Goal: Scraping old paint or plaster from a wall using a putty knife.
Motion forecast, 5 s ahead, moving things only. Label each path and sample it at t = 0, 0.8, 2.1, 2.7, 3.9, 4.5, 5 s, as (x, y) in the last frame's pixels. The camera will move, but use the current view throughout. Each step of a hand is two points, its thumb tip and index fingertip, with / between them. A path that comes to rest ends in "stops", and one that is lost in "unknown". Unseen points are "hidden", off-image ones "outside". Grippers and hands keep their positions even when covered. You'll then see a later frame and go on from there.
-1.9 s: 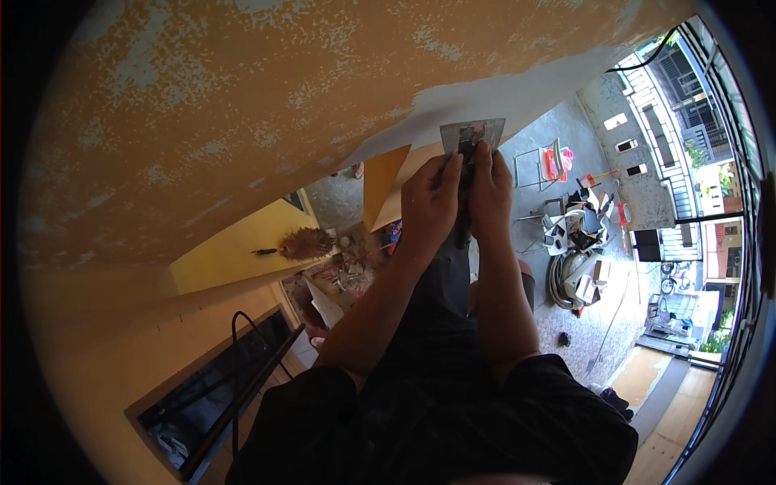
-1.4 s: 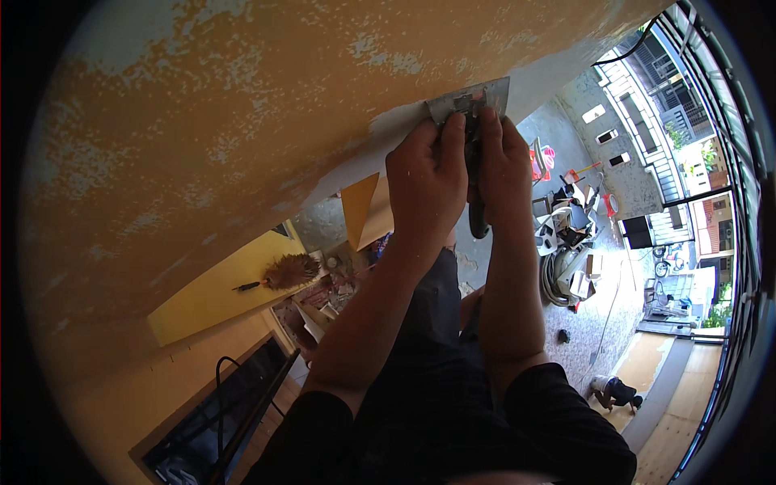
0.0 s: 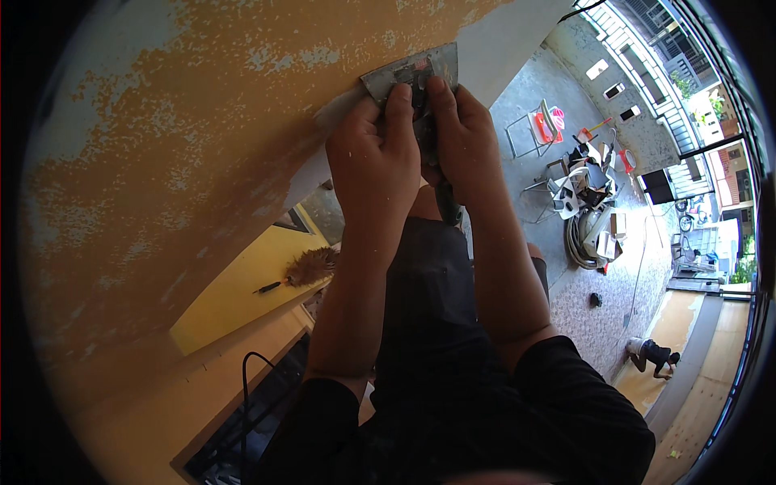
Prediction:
metal putty knife with dark handle: (423, 116) (422, 118) (425, 117) (435, 114) (504, 205) (508, 223) (501, 231)
left hand: (406, 85)/(409, 96) (402, 96)/(408, 102) (405, 94)/(410, 105) (411, 92)/(418, 107) (481, 211)/(476, 211) (491, 218)/(487, 220) (486, 224)/(479, 219)
right hand: (435, 75)/(424, 106) (433, 82)/(425, 115) (437, 82)/(426, 112) (439, 80)/(441, 109) (494, 193)/(492, 191) (504, 218)/(503, 222) (492, 226)/(494, 234)

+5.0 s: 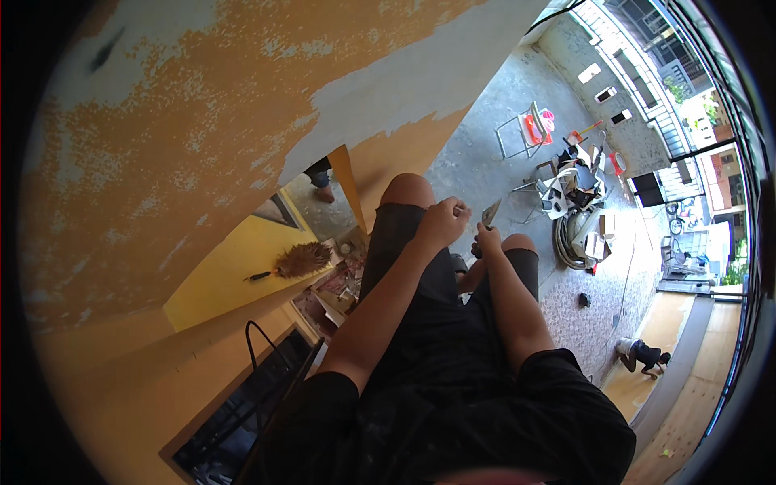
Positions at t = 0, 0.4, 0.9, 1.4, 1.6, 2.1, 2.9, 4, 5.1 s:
metal putty knife with dark handle: (486, 224) (477, 215) (480, 232) (478, 230) (476, 230) (475, 228) (475, 225) (409, 121) (413, 99)
left hand: (469, 211)/(462, 208) (536, 304)/(534, 268) (567, 326)/(567, 304) (582, 311)/(577, 294) (550, 273)/(532, 268) (513, 221)/(499, 231) (475, 202)/(474, 208) (378, 104)/(386, 109) (394, 74)/(383, 87)
right hand: (477, 220)/(479, 227) (472, 226)/(480, 229) (471, 229)/(476, 236) (471, 230)/(475, 235) (466, 231)/(469, 237) (472, 244)/(476, 244) (465, 223)/(466, 231) (410, 116)/(439, 75) (417, 87)/(437, 63)

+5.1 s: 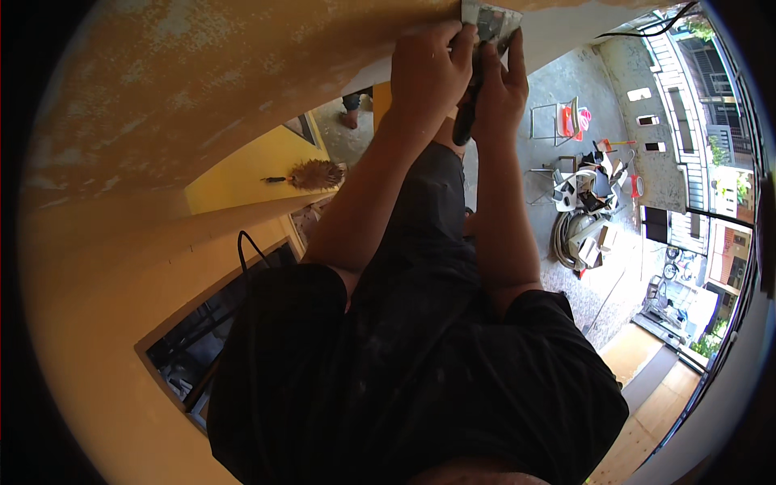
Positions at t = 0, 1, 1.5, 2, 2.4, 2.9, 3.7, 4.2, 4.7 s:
metal putty knife with dark handle: (480, 58) (466, 77) (471, 78) (469, 77) (480, 74) (488, 77) (496, 68) (487, 70) (477, 62)
left hand: (473, 33)/(457, 40) (454, 38)/(445, 52) (455, 38)/(449, 53) (457, 34)/(448, 53) (467, 33)/(460, 53) (470, 40)/(465, 59) (476, 37)/(476, 52) (472, 46)/(469, 62) (464, 34)/(458, 49)
right hand: (487, 50)/(509, 36) (473, 67)/(496, 48) (479, 67)/(501, 46) (478, 64)/(501, 43) (492, 60)/(514, 41) (496, 66)/(518, 45) (506, 58)/(528, 33) (497, 55)/(508, 53) (491, 47)/(496, 49)

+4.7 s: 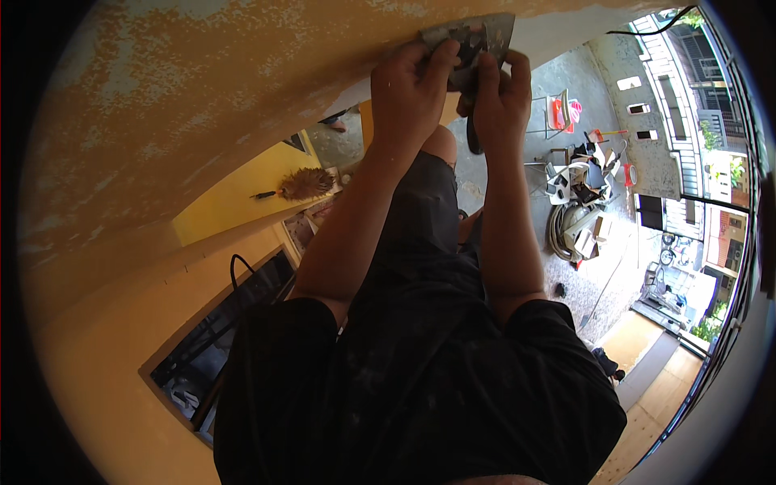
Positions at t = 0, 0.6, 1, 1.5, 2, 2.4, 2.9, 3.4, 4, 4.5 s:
left hand: (456, 45)/(449, 61) (452, 55)/(446, 73) (457, 48)/(438, 77) (450, 60)/(446, 73) (453, 52)/(438, 82) (474, 39)/(458, 64) (449, 59)/(448, 77) (456, 56)/(447, 81) (471, 36)/(455, 58) (463, 55)/(455, 78)
right hand: (485, 57)/(489, 59) (489, 42)/(481, 46) (501, 38)/(485, 41) (488, 43)/(479, 48) (493, 40)/(480, 47) (514, 28)/(500, 32) (496, 43)/(484, 48) (498, 40)/(483, 44) (512, 33)/(493, 35) (503, 37)/(494, 44)

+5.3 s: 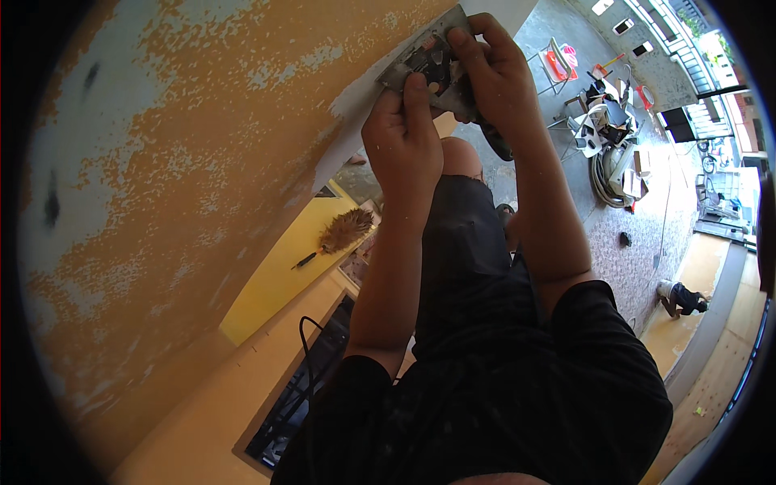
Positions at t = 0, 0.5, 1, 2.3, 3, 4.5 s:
left hand: (417, 77)/(429, 88) (409, 72)/(423, 94) (411, 67)/(421, 90) (422, 68)/(426, 86) (443, 62)/(440, 73) (402, 78)/(421, 93)
right hand: (451, 33)/(448, 35) (447, 29)/(442, 36) (451, 24)/(445, 35) (454, 26)/(448, 35) (487, 14)/(473, 28) (453, 25)/(450, 29)

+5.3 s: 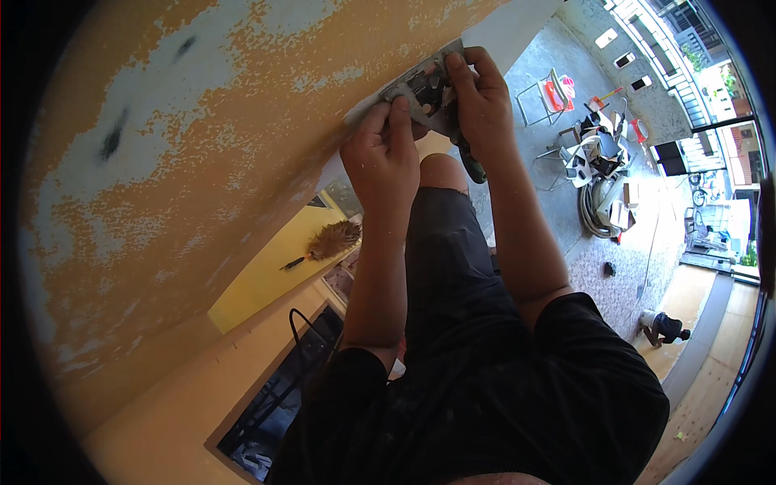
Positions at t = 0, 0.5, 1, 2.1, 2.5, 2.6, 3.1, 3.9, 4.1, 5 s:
metal putty knife with dark handle: (440, 107) (441, 105) (446, 94) (482, 85) (499, 73) (499, 67) (500, 62) (496, 93) (478, 125) (488, 161)
left hand: (405, 100)/(412, 107) (406, 94)/(412, 104) (407, 88)/(414, 106) (464, 64)/(464, 82) (473, 50)/(476, 64) (476, 48)/(478, 65) (473, 41)/(474, 57) (469, 62)/(466, 77) (446, 104)/(447, 112) (446, 140)/(460, 145)
right hand: (452, 57)/(444, 64) (453, 55)/(446, 62) (457, 42)/(453, 50) (490, 48)/(485, 63) (507, 36)/(502, 54) (505, 31)/(499, 49) (503, 23)/(496, 39) (500, 53)/(493, 64) (478, 94)/(472, 94) (501, 182)/(501, 152)

